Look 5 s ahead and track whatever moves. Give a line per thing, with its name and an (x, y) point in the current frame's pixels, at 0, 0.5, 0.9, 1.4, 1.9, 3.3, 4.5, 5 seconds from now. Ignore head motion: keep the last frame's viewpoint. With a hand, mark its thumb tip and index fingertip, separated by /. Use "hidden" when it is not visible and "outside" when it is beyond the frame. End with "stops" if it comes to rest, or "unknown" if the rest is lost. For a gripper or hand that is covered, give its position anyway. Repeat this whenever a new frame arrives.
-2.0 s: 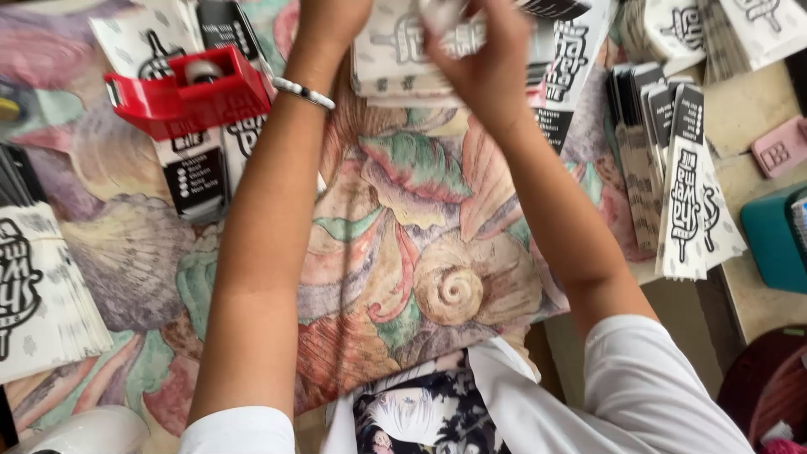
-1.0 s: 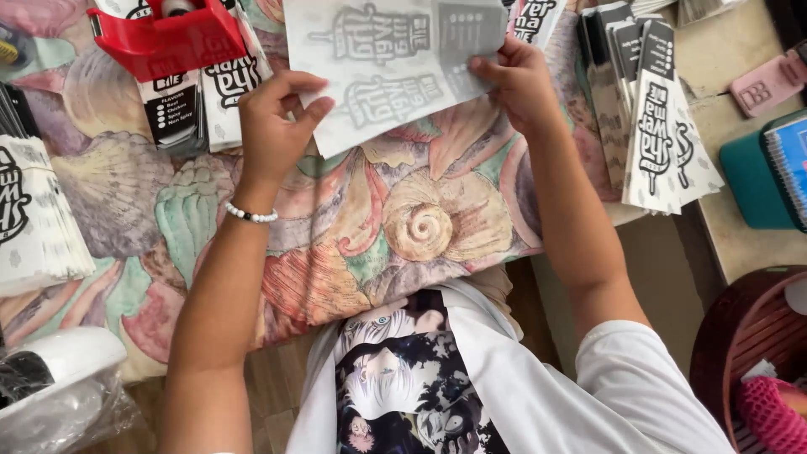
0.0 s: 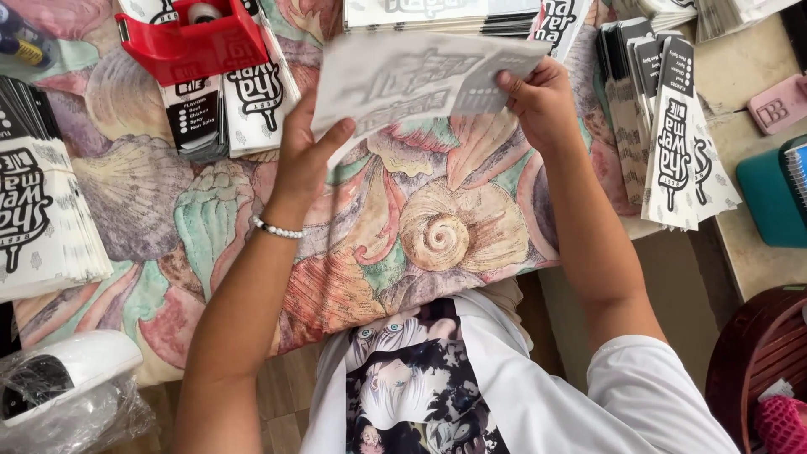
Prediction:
left hand: (350, 121)/(341, 80) (347, 108)/(348, 90) (354, 116)/(354, 98) (361, 120)/(361, 100) (359, 118)/(349, 94) (362, 117)/(365, 108) (360, 120)/(360, 127) (357, 119)/(360, 105)
right hand: (498, 79)/(501, 68) (491, 87)/(493, 63) (489, 92)/(497, 41) (486, 96)/(491, 65) (489, 90)/(495, 66) (486, 93)/(493, 69) (483, 106)/(489, 94) (514, 66)/(535, 27)

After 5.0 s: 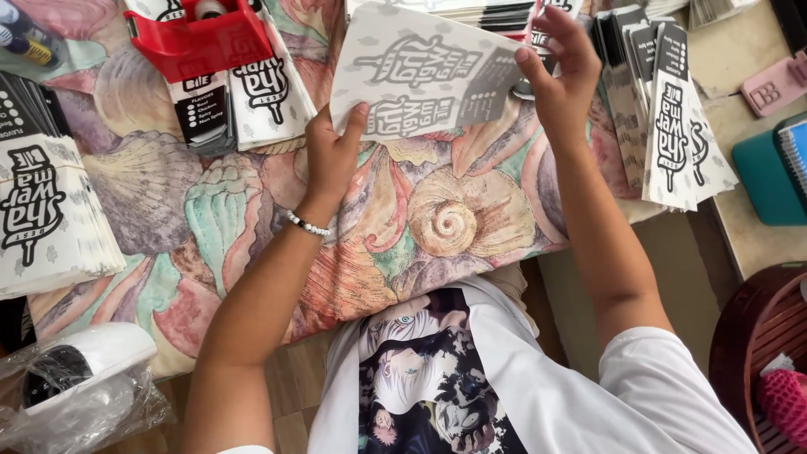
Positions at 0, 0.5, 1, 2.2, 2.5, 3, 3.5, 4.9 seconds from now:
white and black printed shawarma paper wrapper: (429, 79) (416, 84) hidden (433, 195) (431, 200) (429, 202) (427, 200) (441, 198)
left hand: (365, 107)/(367, 94) (366, 109)/(372, 98) (355, 149)/(353, 118) (374, 131)/(384, 125) (372, 130)/(378, 128) (375, 135)/(360, 140) (375, 132)/(362, 140) (379, 159)/(392, 133)
right hand: (517, 52)/(537, 14) (442, 13)/(451, 7) unknown

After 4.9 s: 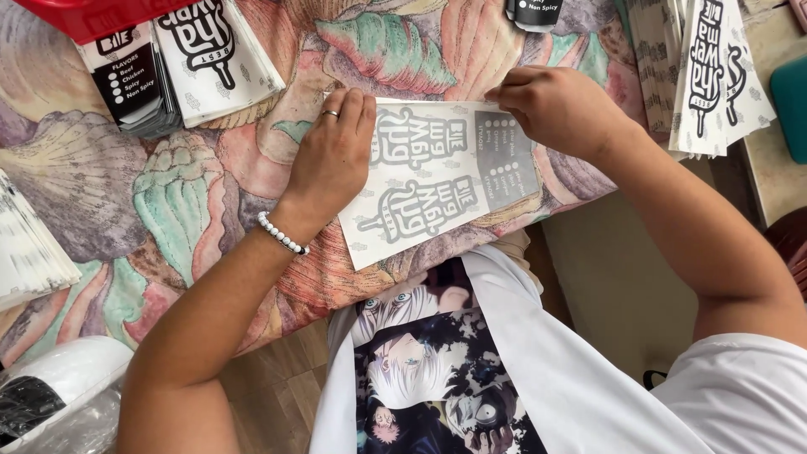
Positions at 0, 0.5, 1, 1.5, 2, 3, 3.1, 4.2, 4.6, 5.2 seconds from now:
left hand: (358, 131)/(370, 96) (360, 130)/(377, 96) (349, 131)/(393, 94) (354, 132)/(397, 100) (365, 133)/(396, 103) (366, 136)/(415, 102) (368, 137)/(415, 101) (357, 131)/(374, 102) stops
right hand: (507, 101)/(485, 103) (509, 107)/(484, 106) (521, 120)/(468, 108) (517, 113)/(439, 101) (515, 106)/(430, 101) (516, 133)/(490, 116) (535, 136)/(510, 119) (479, 137)/(472, 116) (467, 140)/(466, 123) (391, 141)/(387, 107)

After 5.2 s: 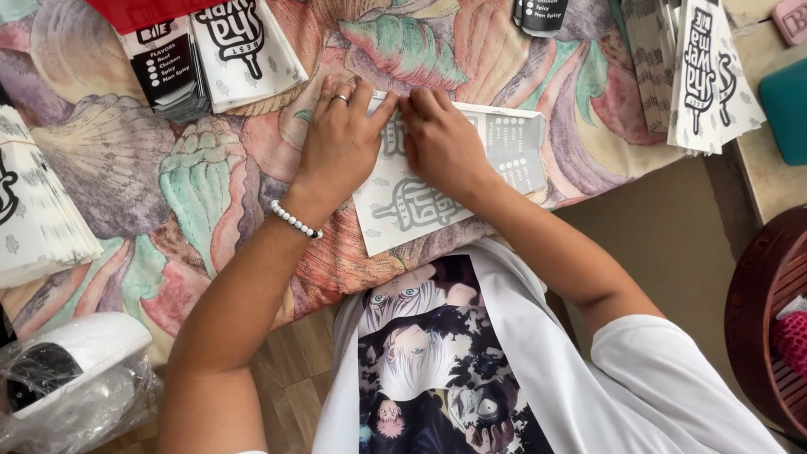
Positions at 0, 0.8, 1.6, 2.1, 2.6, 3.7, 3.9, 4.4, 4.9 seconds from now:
white and black printed shawarma paper wrapper: (441, 170) (447, 175) (476, 64) (498, 108) (457, 115) (469, 136) (466, 135) stops
left hand: (375, 125)/(394, 92) (453, 149)/(451, 92) (426, 92)/(426, 66) (359, 96)/(370, 64) (361, 108)/(364, 100) (380, 180)/(386, 179) (381, 180)/(387, 179) (381, 179)/(391, 174) (384, 175)/(393, 165)
right hand: (406, 133)/(403, 102) (552, 132)/(537, 111) (526, 129)/(528, 86) (521, 44)/(535, 43) (452, 67)/(452, 54) (431, 177)/(430, 176) (424, 171)/(423, 171) (433, 171)/(434, 171) (464, 167)/(461, 166)

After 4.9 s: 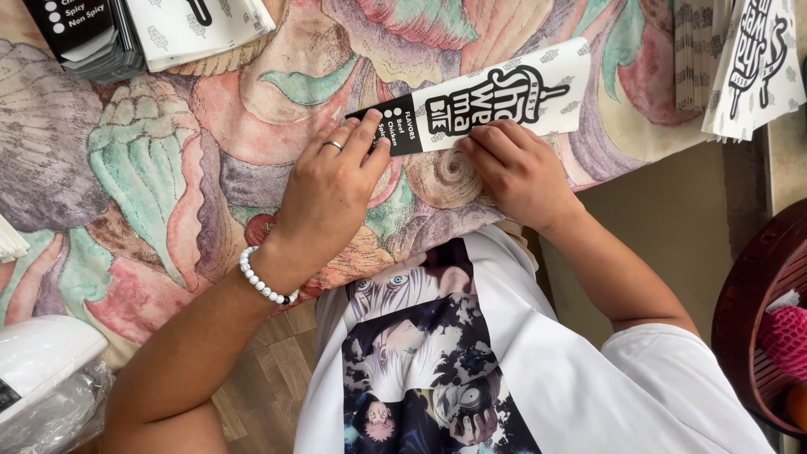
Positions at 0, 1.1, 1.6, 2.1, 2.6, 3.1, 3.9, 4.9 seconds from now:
left hand: (372, 157)/(383, 144) (372, 156)/(382, 146) (380, 165)/(402, 149) (375, 160)/(400, 148) (374, 151)/(392, 151) (382, 154)/(392, 150) (374, 151)/(390, 148) (380, 160)/(388, 162)
right hand: (467, 148)/(463, 145) (517, 141)/(516, 140) (536, 136)/(535, 137) (536, 137)/(536, 137) (538, 135)/(532, 137) (535, 132)/(528, 130) (520, 55)/(501, 74) (568, 132)/(541, 130)

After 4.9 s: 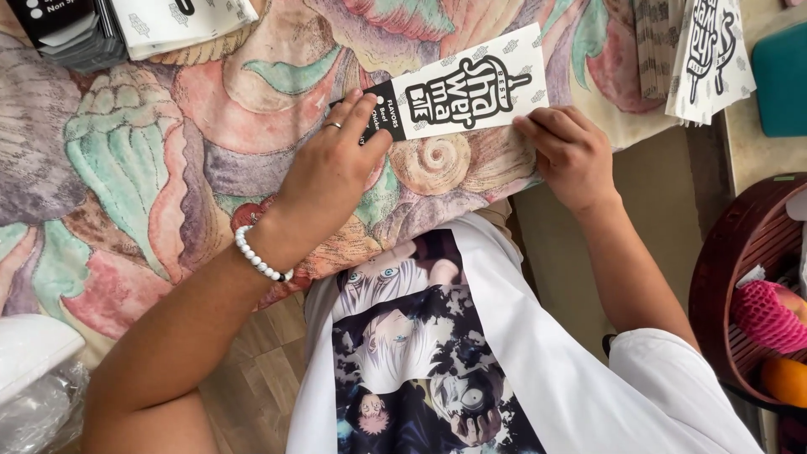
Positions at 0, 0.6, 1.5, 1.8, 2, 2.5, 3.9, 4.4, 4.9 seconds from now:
white and black printed shawarma paper wrapper: (445, 98) (452, 96) (443, 97) (440, 97) (437, 98) (441, 106) (481, 44) (551, 127) (709, 39)
left hand: (365, 150)/(373, 152) (341, 155)/(399, 138) (353, 161)/(404, 141) (366, 157)/(400, 143) (354, 142)/(376, 134) (381, 160)/(407, 138) (361, 32)/(360, 47) (501, 132)/(431, 136) outside
right hand: (543, 121)/(518, 120) (550, 124)/(520, 122) (563, 57)/(540, 39) (482, 146)/(466, 128) (533, 138)/(517, 126) (441, 143)/(432, 141) (699, 68)/(696, 84) (576, 135)/(579, 126) outside

